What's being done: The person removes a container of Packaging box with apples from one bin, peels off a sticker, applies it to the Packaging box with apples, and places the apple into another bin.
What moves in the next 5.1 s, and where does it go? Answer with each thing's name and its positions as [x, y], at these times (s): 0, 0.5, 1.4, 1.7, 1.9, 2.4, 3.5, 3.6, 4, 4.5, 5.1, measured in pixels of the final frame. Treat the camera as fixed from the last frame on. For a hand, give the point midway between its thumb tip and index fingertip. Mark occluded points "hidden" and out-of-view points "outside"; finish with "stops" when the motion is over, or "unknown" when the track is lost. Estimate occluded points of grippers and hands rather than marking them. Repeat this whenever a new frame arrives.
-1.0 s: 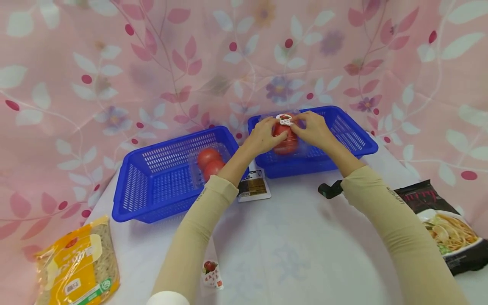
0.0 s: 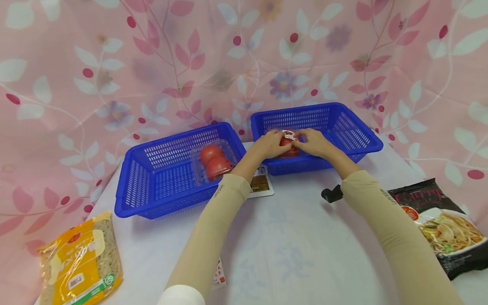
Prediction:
left hand: [287, 140] [287, 143] [270, 137] [249, 138] [238, 139] [209, 147] [202, 155] [201, 154] [202, 154] [201, 154] [199, 148]
right hand: [293, 140] [290, 140] [281, 137] [265, 138] [252, 138] [222, 147] [206, 155] [205, 156] [206, 156] [205, 155] [206, 147]

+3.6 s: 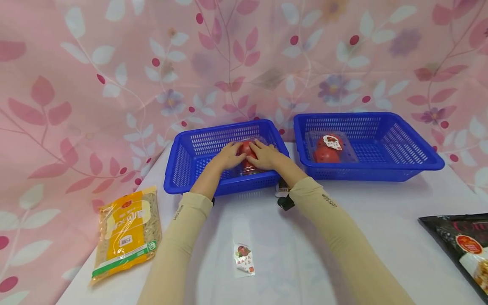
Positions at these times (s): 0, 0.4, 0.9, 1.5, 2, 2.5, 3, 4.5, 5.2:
clear plastic box of red fruit: [249, 157] [248, 156] [249, 156] [249, 150] [252, 139] [269, 141] [284, 147] [314, 205] [315, 228]
left hand: [243, 148] [243, 147] [242, 147] [242, 141] [244, 133] [261, 134] [277, 144] [301, 212] [303, 234]
right hand: [246, 149] [247, 149] [246, 149] [248, 141] [252, 131] [271, 129] [288, 137] [321, 200] [321, 221]

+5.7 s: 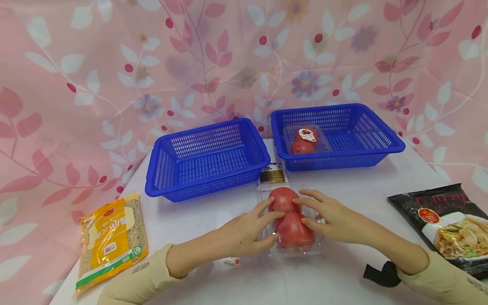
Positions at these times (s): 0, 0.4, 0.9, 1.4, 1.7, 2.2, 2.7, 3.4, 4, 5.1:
printed fruit sticker: [232, 261] [232, 261] [232, 261] [232, 261] [232, 261] [232, 261] [232, 261] [232, 261] [232, 261] [230, 248]
left hand: [280, 227] [281, 228] [279, 229] [277, 227] [278, 228] [271, 221] [245, 217] [229, 219] [231, 224] [230, 229]
right hand: [296, 214] [297, 213] [295, 215] [296, 214] [296, 215] [293, 210] [273, 215] [239, 241] [232, 253] [233, 258]

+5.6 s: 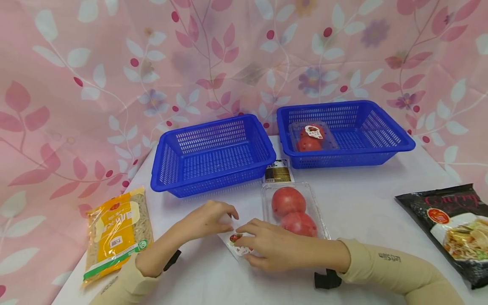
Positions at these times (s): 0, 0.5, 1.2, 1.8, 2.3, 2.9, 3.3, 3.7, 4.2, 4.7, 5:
printed fruit sticker: [238, 243] [241, 235] [254, 235] [266, 234] [270, 229] [275, 215] [271, 217] [269, 215] [267, 218] [266, 222] [266, 222]
white backing paper strip: [231, 233] [234, 227] [246, 224] [257, 220] [259, 213] [267, 197] [264, 201] stops
left hand: [233, 226] [234, 222] [245, 222] [244, 201] [245, 195] [252, 195] [260, 198] [259, 199] [259, 203] [261, 208] [261, 208]
right hand: [237, 252] [240, 237] [249, 226] [261, 220] [266, 215] [273, 203] [271, 205] [271, 199] [272, 207] [272, 210] [270, 213]

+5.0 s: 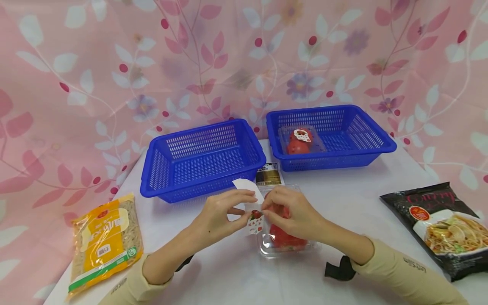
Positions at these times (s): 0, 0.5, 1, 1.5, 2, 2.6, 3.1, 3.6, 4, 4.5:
printed fruit sticker: [256, 221] [258, 224] [262, 221] [265, 219] [269, 218] [271, 214] stops
white backing paper strip: [253, 204] [251, 206] [249, 205] [248, 205] [248, 208] [242, 211] [234, 216] [225, 228] [222, 231] [222, 217]
left hand: [252, 210] [252, 211] [249, 213] [246, 214] [243, 215] [236, 216] [229, 220] [225, 227] [224, 235] [222, 237]
right hand: [261, 214] [262, 215] [266, 214] [269, 213] [272, 210] [274, 207] [275, 207] stops

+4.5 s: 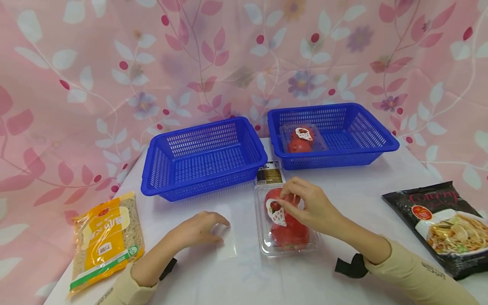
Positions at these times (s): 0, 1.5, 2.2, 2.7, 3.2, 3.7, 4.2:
printed fruit sticker: [276, 212] [285, 210] [290, 210] [287, 210] stops
left hand: [223, 236] [279, 219] [291, 223] [283, 223] [280, 223] [279, 224] [279, 229]
right hand: [280, 205] [288, 201] stops

